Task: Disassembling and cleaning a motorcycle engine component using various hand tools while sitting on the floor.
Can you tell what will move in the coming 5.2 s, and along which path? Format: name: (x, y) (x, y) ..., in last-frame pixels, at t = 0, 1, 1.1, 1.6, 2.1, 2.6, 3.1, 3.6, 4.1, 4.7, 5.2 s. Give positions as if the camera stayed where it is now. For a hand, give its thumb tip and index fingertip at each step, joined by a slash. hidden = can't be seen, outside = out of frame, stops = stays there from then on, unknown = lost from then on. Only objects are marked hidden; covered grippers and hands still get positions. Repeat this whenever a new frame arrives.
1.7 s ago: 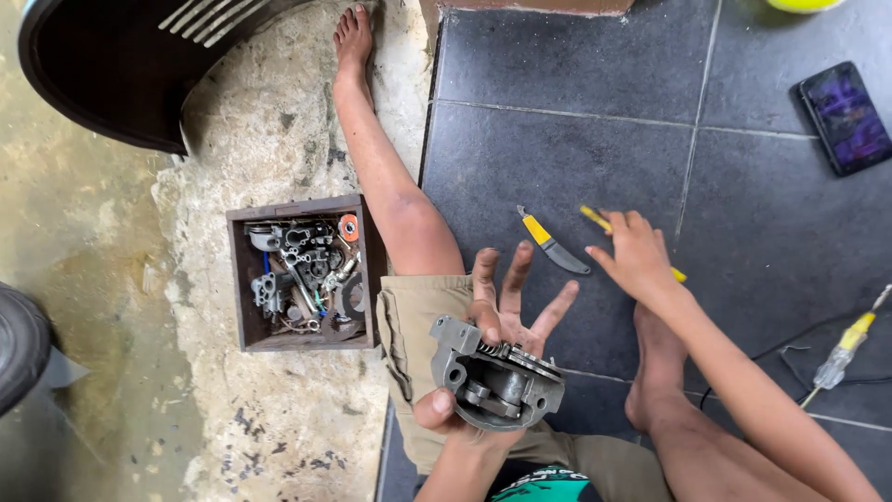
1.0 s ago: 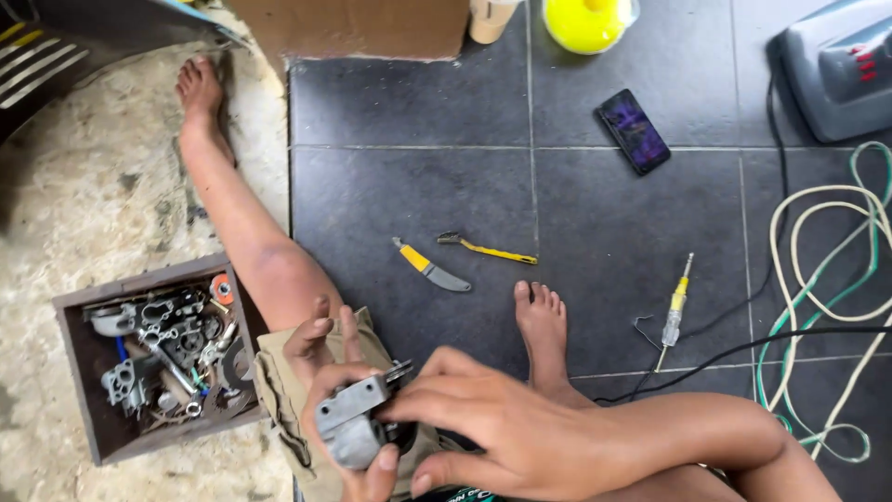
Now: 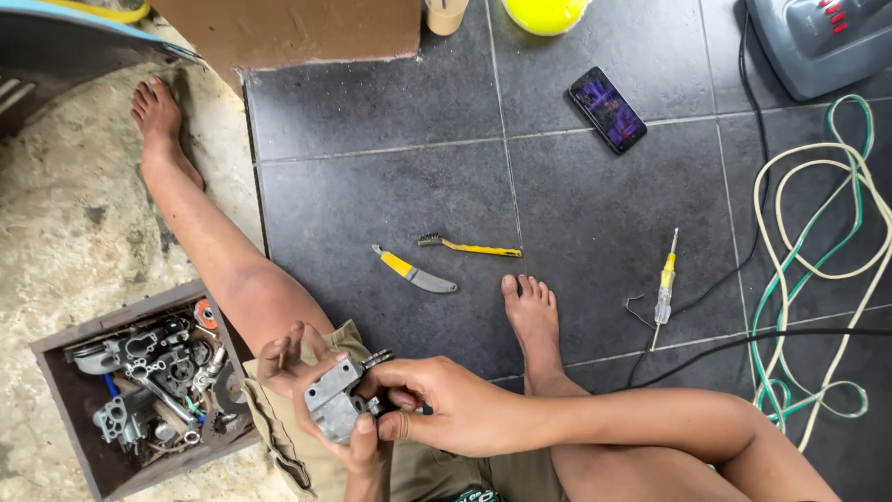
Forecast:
grey metal engine part with spring: (344, 399) (396, 395) (398, 397) (374, 404) (383, 406) (388, 416) (402, 426) (414, 429) (401, 447) (400, 449) (395, 432)
left hand: (366, 414)/(341, 358) (356, 411)/(384, 351) (382, 425)/(383, 353) (413, 432)/(348, 350) (418, 444)/(358, 349) (417, 463)/(381, 356) (437, 472)/(389, 367) (436, 476)/(391, 380) outside/(374, 376) (419, 498)/(349, 383) (422, 474)/(361, 380)
right hand: (382, 432)/(369, 409) (425, 430)/(400, 410) (424, 435)/(404, 418) (411, 436)/(392, 429) (428, 446)/(402, 436) (433, 451)/(394, 449) (457, 453)/(427, 450) (464, 447)/(448, 445) (461, 469)/(466, 445) (468, 417)/(465, 412) (452, 456)/(461, 437)

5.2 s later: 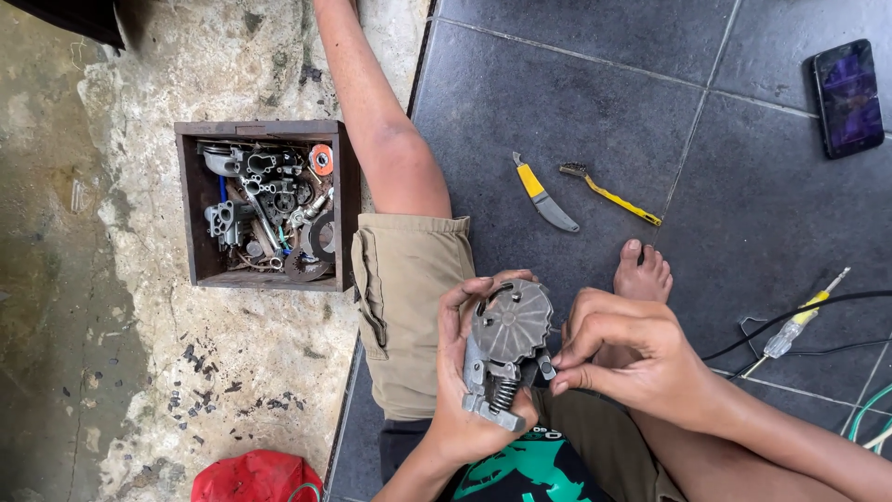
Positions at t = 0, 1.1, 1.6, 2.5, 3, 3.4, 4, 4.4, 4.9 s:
grey metal engine part with spring: (507, 349) (565, 351) (567, 369) (567, 373) (557, 364) (556, 362) (558, 350) (568, 353) (474, 318)
left hand: (533, 397)/(492, 287) (541, 410)/(570, 296) (586, 422)/(567, 283) (575, 433)/(570, 287) (570, 423)/(550, 277) (570, 422)/(539, 276) (569, 416)/(538, 267) (565, 419)/(548, 272) (492, 381)/(447, 242)
right hand: (555, 390)/(572, 376) (568, 402)/(657, 371) (601, 431)/(683, 403) (639, 407)/(695, 408) (649, 367)/(689, 364) (648, 343)/(692, 342) (674, 321)/(713, 300) (605, 204)/(624, 182) (628, 198)/(630, 190)

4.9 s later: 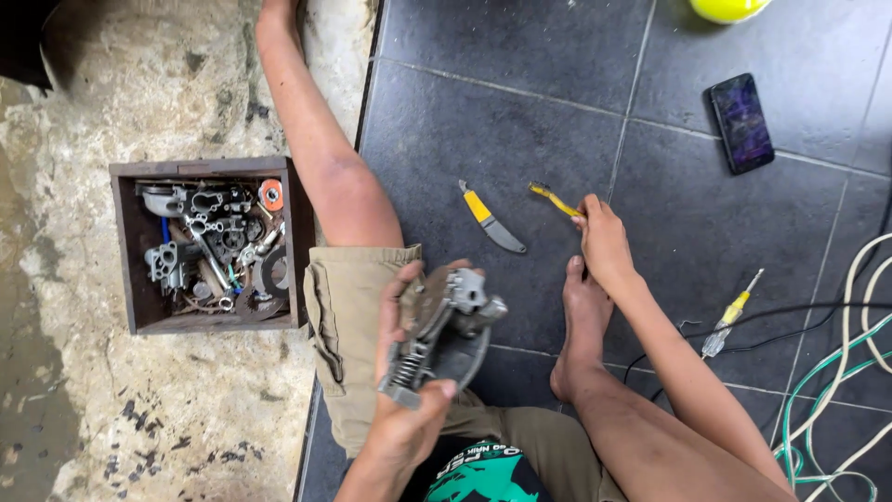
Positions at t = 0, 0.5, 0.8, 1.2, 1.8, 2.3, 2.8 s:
grey metal engine part with spring: (443, 335) (405, 334) (411, 354) (436, 340) (424, 332) (520, 235) (471, 287)
yellow-handled wire brush: (566, 208) (551, 217) (554, 194) (538, 204) stops
left hand: (463, 394)/(414, 264) (432, 388)/(374, 276) (431, 414)/(381, 297) (438, 403)/(384, 287) (372, 424)/(349, 289) (280, 318)/(266, 320) (314, 279)/(274, 311)
right hand: (581, 219)/(583, 212) (564, 224)/(567, 219) (561, 216)/(566, 185) (491, 353)/(435, 287) (489, 332)/(456, 279) (530, 279)/(497, 195) (491, 324)/(454, 234)

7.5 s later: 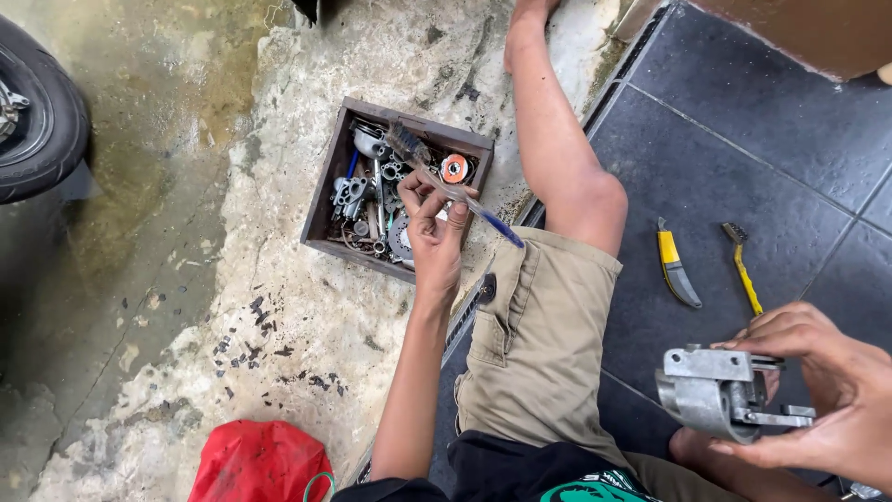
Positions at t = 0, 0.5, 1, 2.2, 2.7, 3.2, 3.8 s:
grey metal engine part with spring: (718, 392) (684, 370) (669, 332) (857, 298) (755, 292) (775, 267) outside
clear and blue toothbrush: (453, 191) (461, 212) (468, 230) (772, 346) outside outside outside
left hand: (466, 199)/(471, 193) (420, 257)/(419, 247) (482, 246)/(488, 233) (792, 372)/(806, 365) (764, 324)/(736, 250) (755, 281)/(774, 255) outside
right hand: (724, 450)/(730, 357) (694, 427)/(701, 339) (666, 374)/(695, 319) (793, 377)/(789, 370) outside outside outside

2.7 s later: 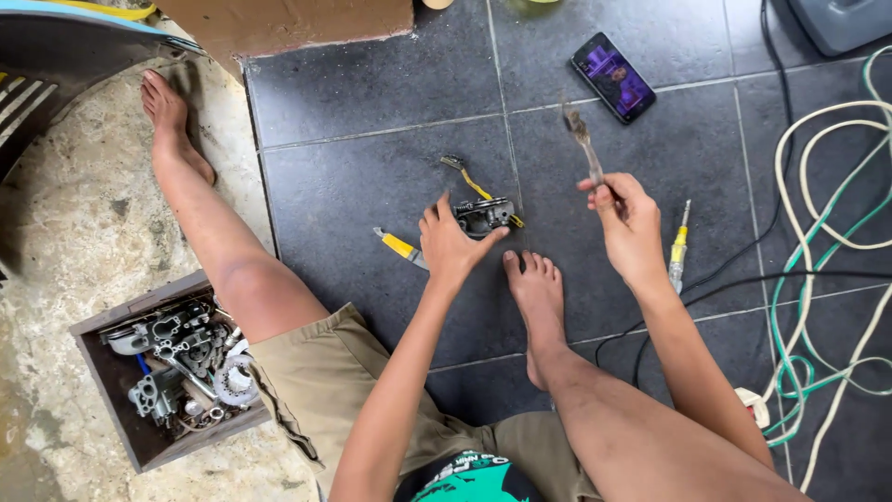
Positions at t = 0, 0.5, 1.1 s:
grey metal engine part with spring: (482, 216) (488, 182) (520, 274)
clear and blue toothbrush: (591, 156) (579, 139) (689, 207)
left hand: (504, 239)/(447, 191) (482, 204)/(476, 175) (563, 318)/(504, 231)
right hand: (595, 186)/(579, 190) (597, 159)/(586, 151) (720, 200)/(700, 212)

